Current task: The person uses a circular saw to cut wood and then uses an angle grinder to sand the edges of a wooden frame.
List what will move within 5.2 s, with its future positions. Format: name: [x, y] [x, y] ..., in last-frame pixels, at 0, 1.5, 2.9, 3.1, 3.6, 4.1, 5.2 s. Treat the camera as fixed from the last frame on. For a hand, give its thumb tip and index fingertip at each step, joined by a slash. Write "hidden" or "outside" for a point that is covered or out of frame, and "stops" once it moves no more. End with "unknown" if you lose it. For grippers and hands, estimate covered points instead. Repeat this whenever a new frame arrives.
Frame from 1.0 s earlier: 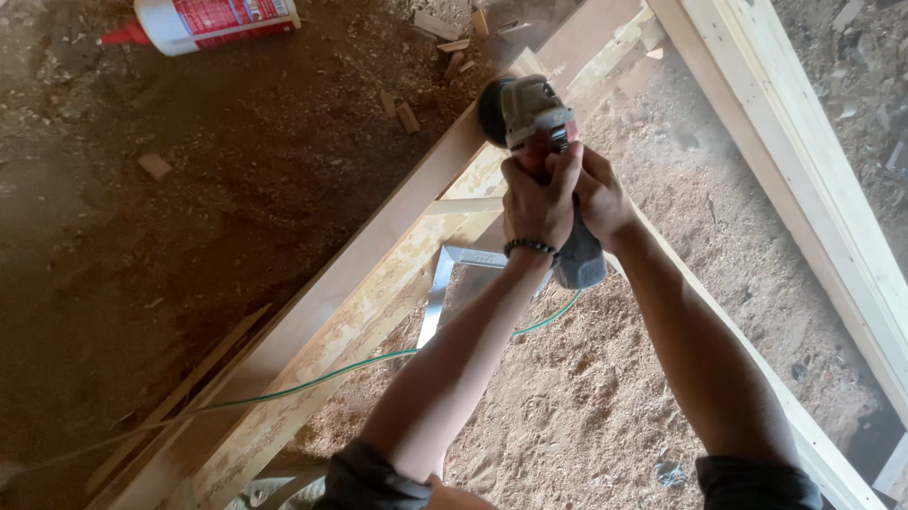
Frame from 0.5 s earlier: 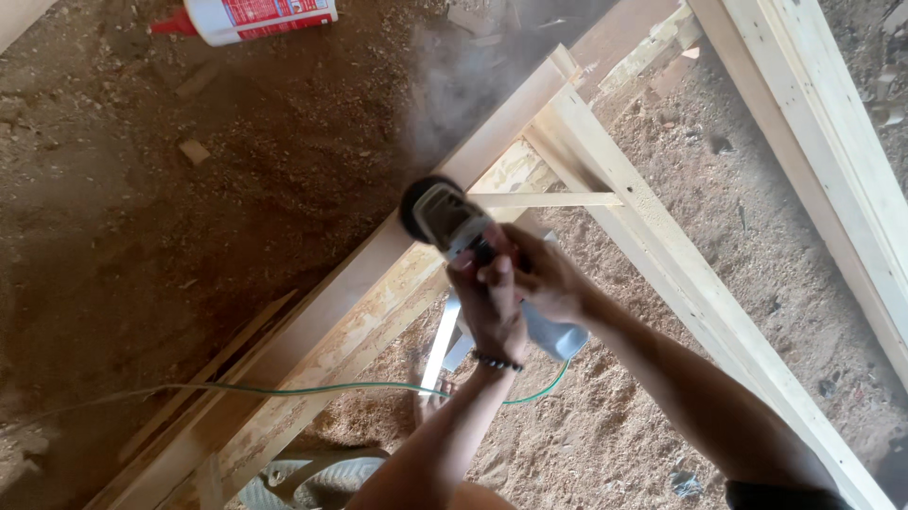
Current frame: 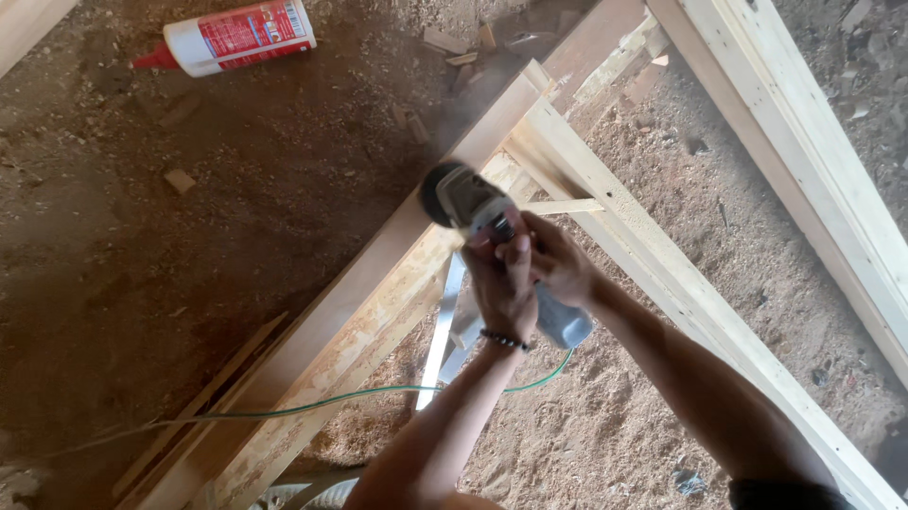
grey and red corded angle grinder: [506, 245] [541, 163] [499, 240] [467, 278] [390, 380] [522, 229] [578, 171]
left hand: [526, 238]/[495, 239] [569, 152]/[531, 172] [527, 238]/[493, 249] [491, 275]/[466, 272] [391, 421]/[393, 385] [550, 230]/[517, 239] [614, 157]/[559, 174]
right hand: [510, 258]/[501, 250] [550, 168]/[539, 181] [510, 260]/[511, 264] [480, 281]/[478, 286] [379, 412]/[393, 386] [527, 238]/[518, 248] [594, 172]/[577, 183]

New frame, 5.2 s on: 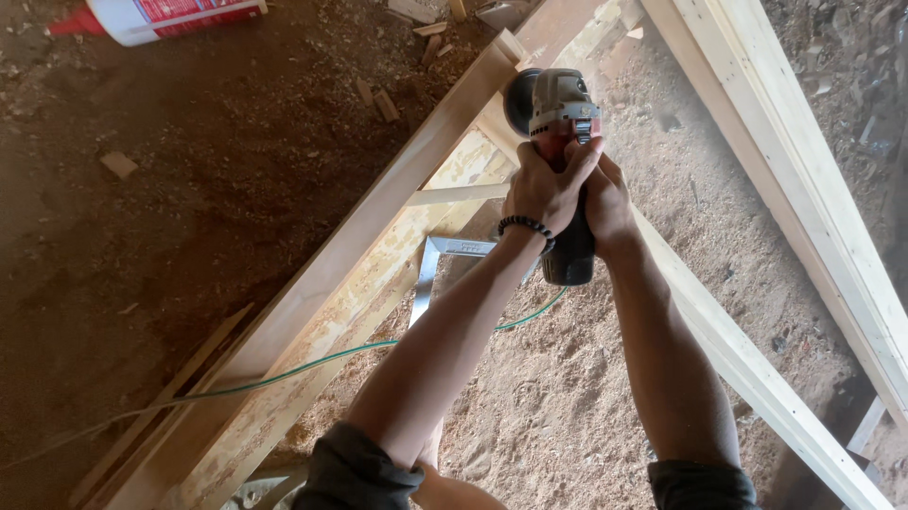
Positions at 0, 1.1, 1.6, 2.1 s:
grey and red corded angle grinder: [560, 159] [535, 140] [555, 148] [566, 186]
left hand: [599, 145]/[541, 161] [570, 126]/[523, 149] [599, 135]/[540, 153] [607, 176]/[551, 190]
right hand: [576, 159]/[559, 170] [541, 138]/[542, 153] [559, 147]/[547, 161] [568, 185]/[558, 198]

